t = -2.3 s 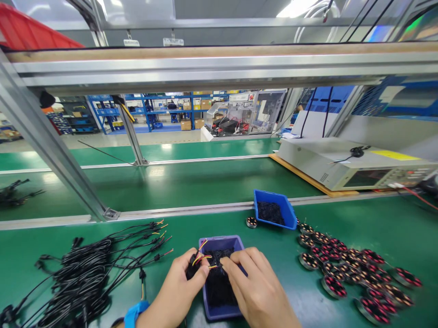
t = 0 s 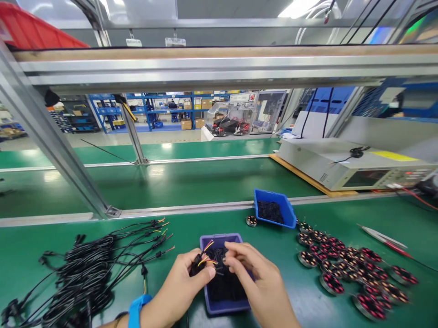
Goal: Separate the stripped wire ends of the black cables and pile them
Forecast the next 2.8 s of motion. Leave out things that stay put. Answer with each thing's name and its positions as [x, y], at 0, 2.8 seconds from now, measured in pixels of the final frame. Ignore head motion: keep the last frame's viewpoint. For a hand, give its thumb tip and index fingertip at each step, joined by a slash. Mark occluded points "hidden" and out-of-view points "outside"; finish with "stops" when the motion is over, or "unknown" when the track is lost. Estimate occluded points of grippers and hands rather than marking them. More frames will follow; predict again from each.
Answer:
bunch of black cables with stripped ends: [196, 265] [184, 249]
left hand: [215, 264]/[212, 271] [197, 249]/[190, 238]
right hand: [231, 253]/[222, 246] [223, 285]/[232, 295]

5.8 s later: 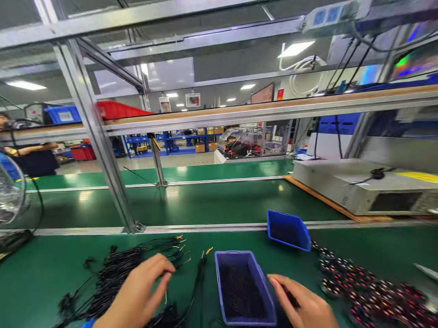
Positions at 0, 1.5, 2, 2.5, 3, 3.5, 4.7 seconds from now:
bunch of black cables with stripped ends: [201, 267] [203, 265] [216, 276] [213, 274] stops
left hand: [164, 277]/[170, 279] [216, 273]/[214, 275] [231, 284]/[219, 280] unknown
right hand: [275, 282]/[266, 280] [232, 278]/[228, 277] unknown

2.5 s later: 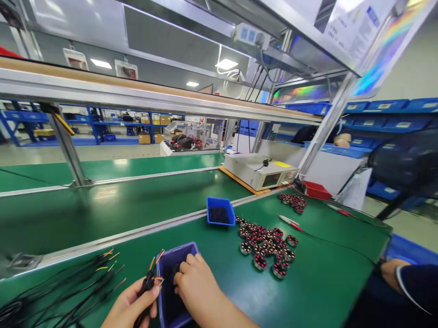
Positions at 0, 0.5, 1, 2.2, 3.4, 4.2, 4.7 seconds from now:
right hand: [174, 284]/[179, 283] [179, 271]/[171, 278] [178, 265]/[172, 277] [165, 278]/[165, 287] [168, 273]/[166, 274] [172, 275]/[166, 266] [170, 281]/[162, 275]

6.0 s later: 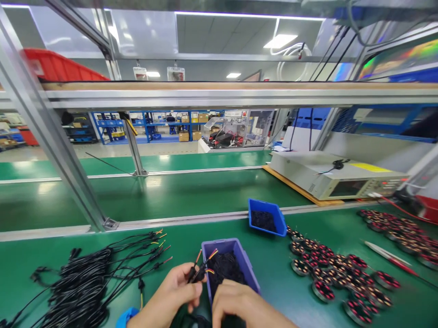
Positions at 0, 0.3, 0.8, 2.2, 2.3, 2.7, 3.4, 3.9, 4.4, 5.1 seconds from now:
bunch of black cables with stripped ends: [195, 275] [194, 269] [205, 274] [198, 268] [198, 269] [199, 271] [199, 269] [199, 269] [200, 270] [204, 274]
left hand: [205, 281]/[202, 282] [199, 265]/[200, 271] [221, 264]/[215, 281] [217, 264]/[212, 277] [216, 266]/[211, 276] [217, 269]/[213, 279] [217, 267]/[212, 277] [217, 269]/[211, 277] [217, 270]/[212, 280] [217, 278]/[213, 274]
right hand: [217, 317]/outside [213, 324]/outside [228, 304]/[235, 314] [228, 262]/[219, 268] [228, 263]/[220, 269] [221, 269]/[216, 277] [220, 261]/[214, 262] [217, 264]/[209, 265] [219, 263]/[213, 262] [216, 274]/[211, 281]

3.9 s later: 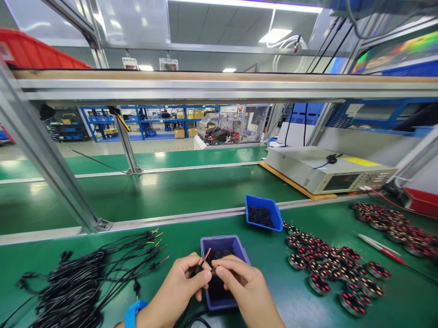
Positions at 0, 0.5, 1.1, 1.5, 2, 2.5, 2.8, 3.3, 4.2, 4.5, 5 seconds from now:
left hand: [216, 269]/[211, 277] [217, 270]/[211, 280] [217, 279]/[212, 274] [206, 256]/[209, 261] [213, 265]/[207, 275] [212, 263]/[208, 272] [213, 262]/[208, 274] [214, 265]/[210, 274] [212, 264]/[208, 273] [212, 263]/[207, 273] [209, 261]/[205, 275]
right hand: [216, 264]/[208, 264] [218, 263]/[212, 262] [216, 273]/[210, 281] [219, 272]/[218, 285] [220, 265]/[214, 270] [223, 263]/[216, 276] [220, 263]/[214, 269] [217, 266]/[212, 266] [217, 266]/[212, 264] [214, 266]/[210, 265] [217, 264]/[213, 258]

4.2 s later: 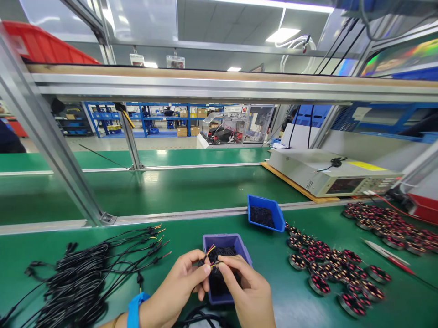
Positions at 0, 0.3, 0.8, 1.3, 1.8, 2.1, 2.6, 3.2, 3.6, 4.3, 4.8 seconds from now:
left hand: [216, 260]/[211, 269] [216, 260]/[210, 269] [212, 258]/[208, 270] [214, 260]/[213, 271] [215, 259]/[214, 270] [215, 261]/[213, 271] [213, 261]/[213, 271] [211, 258]/[207, 266] [212, 256]/[207, 267] [217, 267]/[212, 274] [217, 270]/[211, 270]
right hand: [220, 262]/[215, 260] [217, 262]/[212, 261] [220, 261]/[216, 255] [222, 262]/[218, 256] [221, 261]/[219, 256] [221, 263]/[219, 258] [221, 262]/[215, 261] [216, 256]/[211, 258] [214, 259]/[209, 259] [228, 262]/[212, 262] [221, 271]/[208, 265]

